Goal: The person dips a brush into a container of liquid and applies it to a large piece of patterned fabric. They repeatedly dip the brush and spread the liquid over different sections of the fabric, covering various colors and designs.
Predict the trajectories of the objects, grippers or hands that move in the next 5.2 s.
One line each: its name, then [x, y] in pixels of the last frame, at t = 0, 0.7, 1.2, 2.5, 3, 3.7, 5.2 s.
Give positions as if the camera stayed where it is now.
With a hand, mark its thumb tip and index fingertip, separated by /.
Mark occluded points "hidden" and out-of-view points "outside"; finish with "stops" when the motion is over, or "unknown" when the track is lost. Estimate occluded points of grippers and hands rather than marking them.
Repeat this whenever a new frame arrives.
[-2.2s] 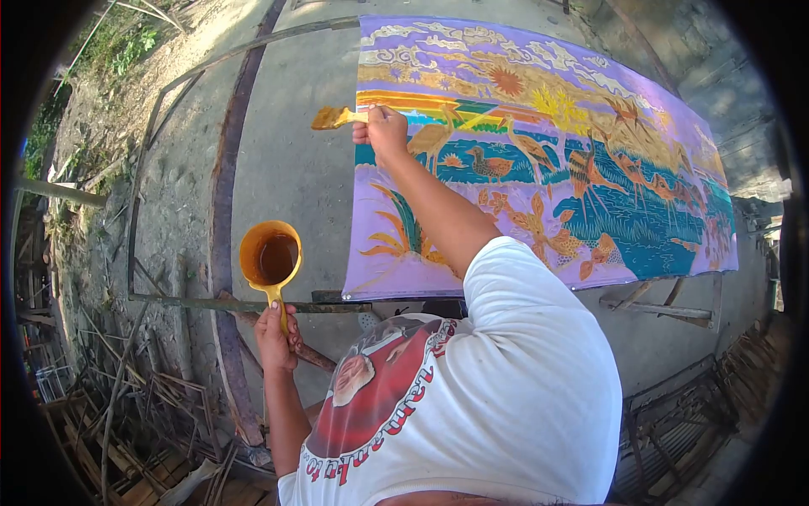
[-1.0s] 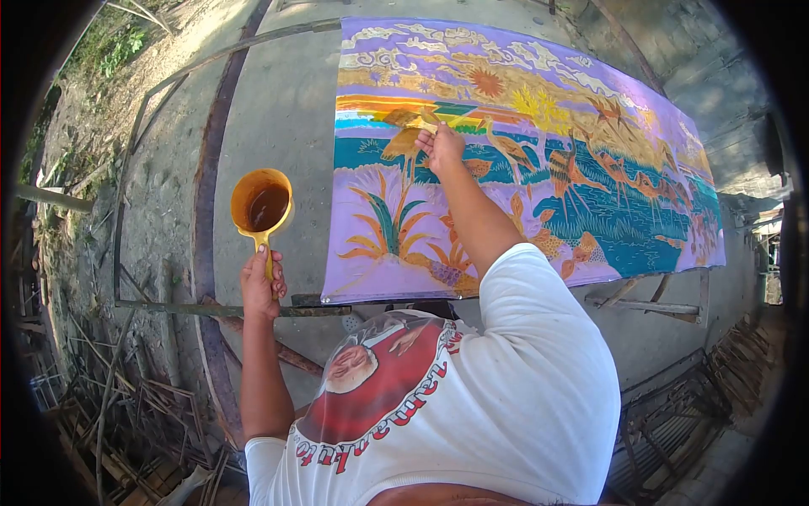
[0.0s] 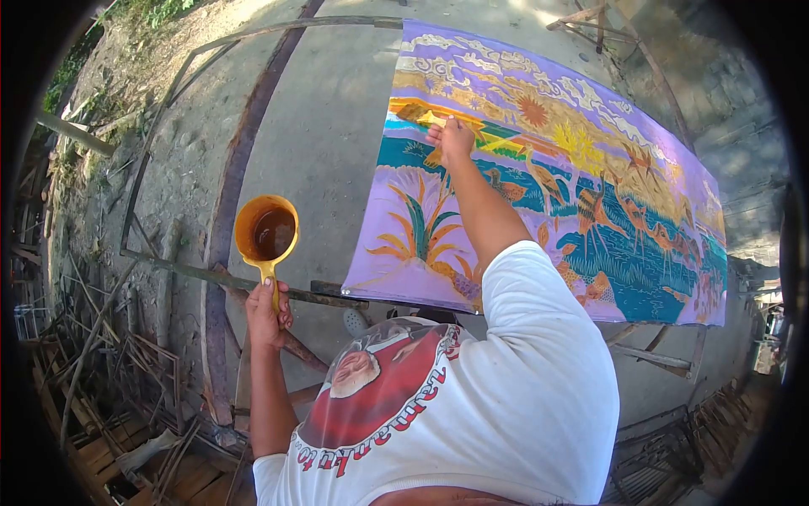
yellow plastic dipper: [267, 231] [266, 241] [275, 242] [281, 245] [284, 244] [290, 243] [299, 241]
wide paintbrush: [426, 116] [446, 115] [407, 100] [407, 106] [412, 105] [419, 106] [460, 120]
left hand: [266, 275]/[282, 286] [267, 284]/[283, 294] [276, 288]/[293, 297] [283, 290]/[300, 301] [286, 290]/[302, 301] [290, 290]/[306, 301] [298, 288]/[313, 297]
right hand: [445, 112]/[435, 113] [471, 105]/[464, 109] [431, 87]/[426, 93] [421, 84]/[417, 91] [426, 84]/[422, 90] [434, 86]/[430, 92] [475, 102]/[471, 106]

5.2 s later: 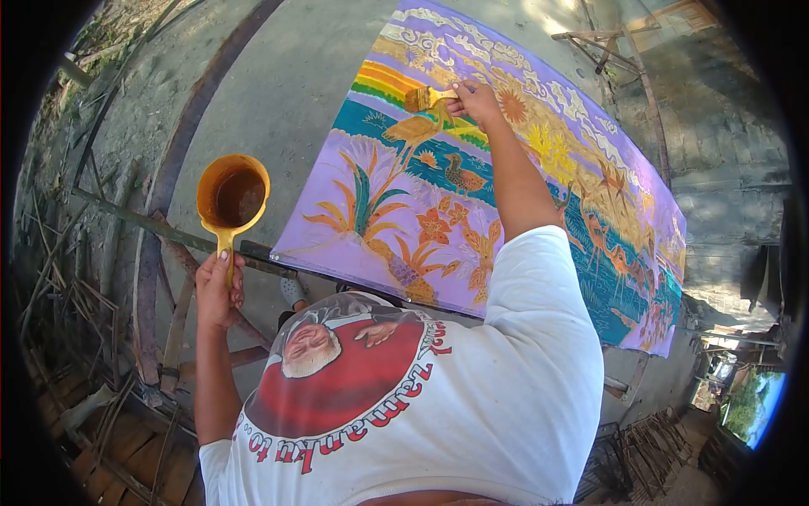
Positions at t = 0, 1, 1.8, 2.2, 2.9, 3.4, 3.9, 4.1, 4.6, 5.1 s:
yellow plastic dipper: [233, 196] [233, 196] [223, 204] [217, 208] [227, 204] [227, 204] [235, 199] [251, 192] [267, 172] [258, 170]
wide paintbrush: [432, 97] [392, 98] [376, 93] [372, 79] [397, 91] [435, 113] [347, 79] [306, 89] [280, 171] [455, 151]
left hand: [223, 247]/[238, 259] [222, 246]/[237, 260] [215, 253]/[230, 268] [212, 257]/[229, 270] [218, 253]/[234, 267] [218, 253]/[233, 267] [224, 245]/[237, 260] [235, 238]/[246, 255] [250, 213]/[257, 232] [239, 209]/[247, 226]
right hand: [453, 81]/[448, 85] [420, 85]/[413, 90] [399, 78]/[393, 82] [394, 63]/[388, 68] [424, 79]/[417, 81] [462, 103]/[453, 105] [382, 67]/[372, 72] [348, 59]/[334, 70] [295, 159]/[293, 163] [478, 155]/[469, 150]

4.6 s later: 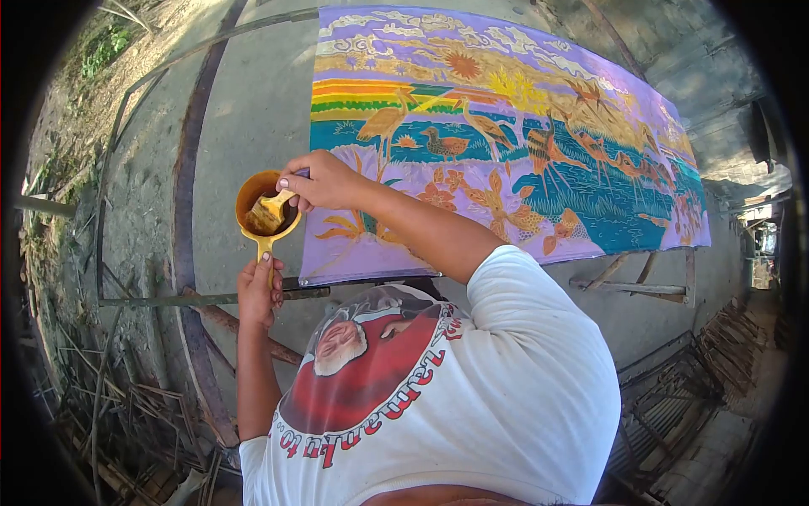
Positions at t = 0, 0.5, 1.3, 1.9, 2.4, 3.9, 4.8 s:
yellow plastic dipper: [267, 210] [259, 211] [260, 212] [260, 213] [258, 213] [247, 220] [243, 225]
wide paintbrush: [276, 202] [425, 124] [478, 130] [491, 134] [478, 130] [467, 132] [395, 129]
left hand: [265, 250]/[278, 265] [254, 251]/[268, 264] [253, 253]/[267, 266] [252, 254]/[266, 266] [251, 254]/[265, 266] [240, 262]/[255, 274] [238, 268]/[254, 279]
right hand: [283, 187]/[284, 191] [446, 119]/[437, 119] [494, 128]/[488, 128] [506, 133]/[501, 131] [490, 130]/[483, 130] [481, 133]/[475, 131] [412, 129]/[405, 128]

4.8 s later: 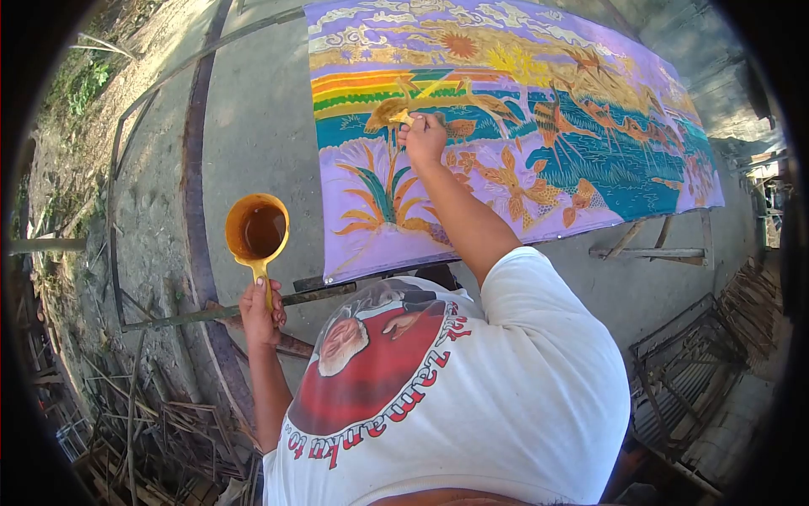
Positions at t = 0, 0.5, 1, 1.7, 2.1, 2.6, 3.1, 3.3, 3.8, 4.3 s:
yellow plastic dipper: [258, 231] [259, 233] [267, 223] [318, 194] [324, 216] [333, 247] [377, 356] [379, 371] [421, 352] [429, 284]
wide paintbrush: [399, 116] [456, 112] [498, 110] [421, 110] [431, 109] [462, 139] [421, 379] [412, 405] [457, 372] [553, 160]
left hand: [258, 275]/[275, 284] [261, 278]/[278, 285] [264, 268]/[282, 278] [308, 244]/[324, 258] unknown
right hand: [417, 114]/[410, 113] [473, 108]/[465, 107] [519, 112]/[509, 109] [458, 104]/[440, 104] [472, 98]/[452, 102] [509, 123]/[485, 129] [439, 364]/[422, 356] [424, 407]/[416, 400] [477, 360]/[462, 355] [601, 153]/[581, 154]

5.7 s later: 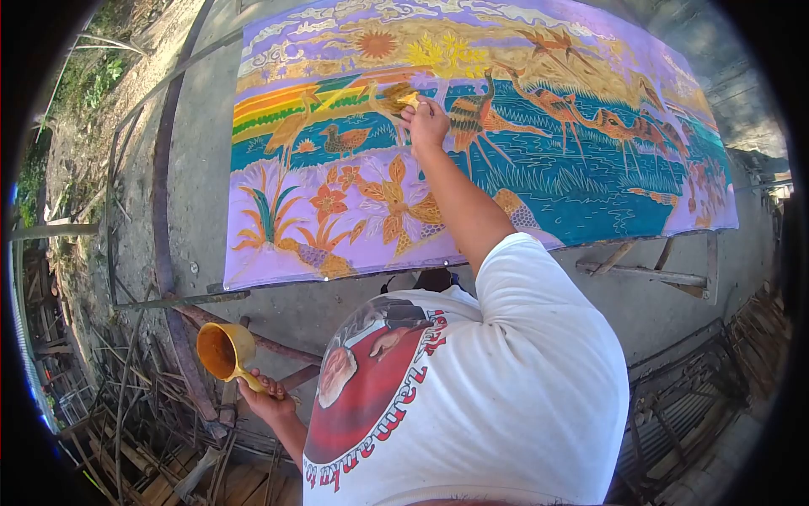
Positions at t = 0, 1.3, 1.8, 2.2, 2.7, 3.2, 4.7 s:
yellow plastic dipper: [226, 352] [248, 275] [300, 204] [293, 175] [276, 201] [265, 223] [254, 255]
wide paintbrush: [410, 99] [253, 242] [303, 208] [381, 91] [487, 97] [492, 96] [446, 105]
left hand: [236, 376]/[253, 371] [250, 322]/[274, 324] [301, 246]/[319, 259] [291, 216]/[310, 228] [272, 249]/[296, 258] [262, 274]/[288, 280] [256, 304]/[283, 307]
right hand: [421, 100]/[416, 94] [271, 209]/[260, 211] [316, 195]/[313, 191] [424, 89]/[406, 88] [505, 99]/[498, 97] [510, 100]/[502, 98] [463, 106]/[456, 105]

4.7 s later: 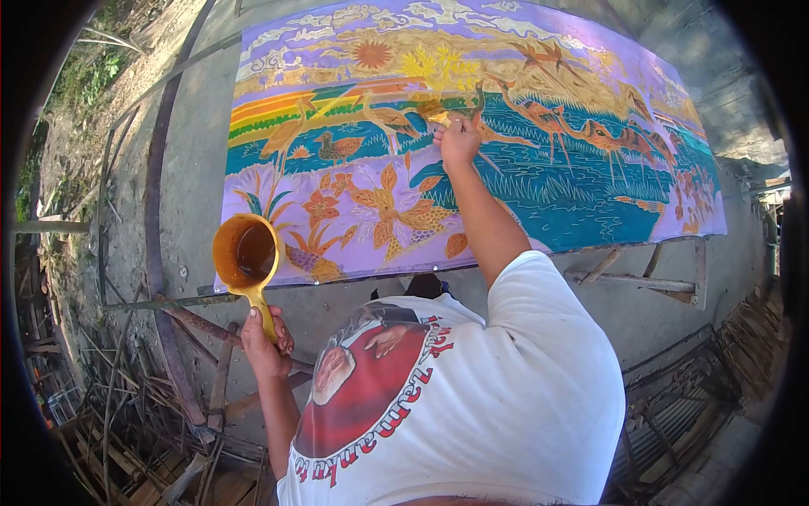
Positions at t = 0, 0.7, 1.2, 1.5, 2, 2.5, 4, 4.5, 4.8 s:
yellow plastic dipper: [248, 256] [245, 263] [248, 258] [253, 253] [283, 228] [296, 203] [259, 237] [261, 257] [263, 267]
wide paintbrush: [437, 115] [373, 116] [391, 106] [435, 103] [382, 111] [302, 209] [370, 97] [349, 103] [348, 111]
left hand: [249, 305]/[275, 308] [248, 311]/[272, 316] [248, 307]/[274, 313] [253, 303]/[278, 309] [275, 277]/[296, 288] [295, 245]/[312, 259] [264, 288]/[288, 295] [267, 308]/[290, 312] [270, 317]/[293, 323]
right hand: [454, 116]/[448, 115] [394, 111]/[386, 113] [405, 105]/[400, 106] [449, 99]/[445, 100] [408, 104]/[399, 104] [314, 200]/[312, 196] [380, 93]/[377, 92] [359, 100]/[353, 98] [365, 102]/[358, 103]

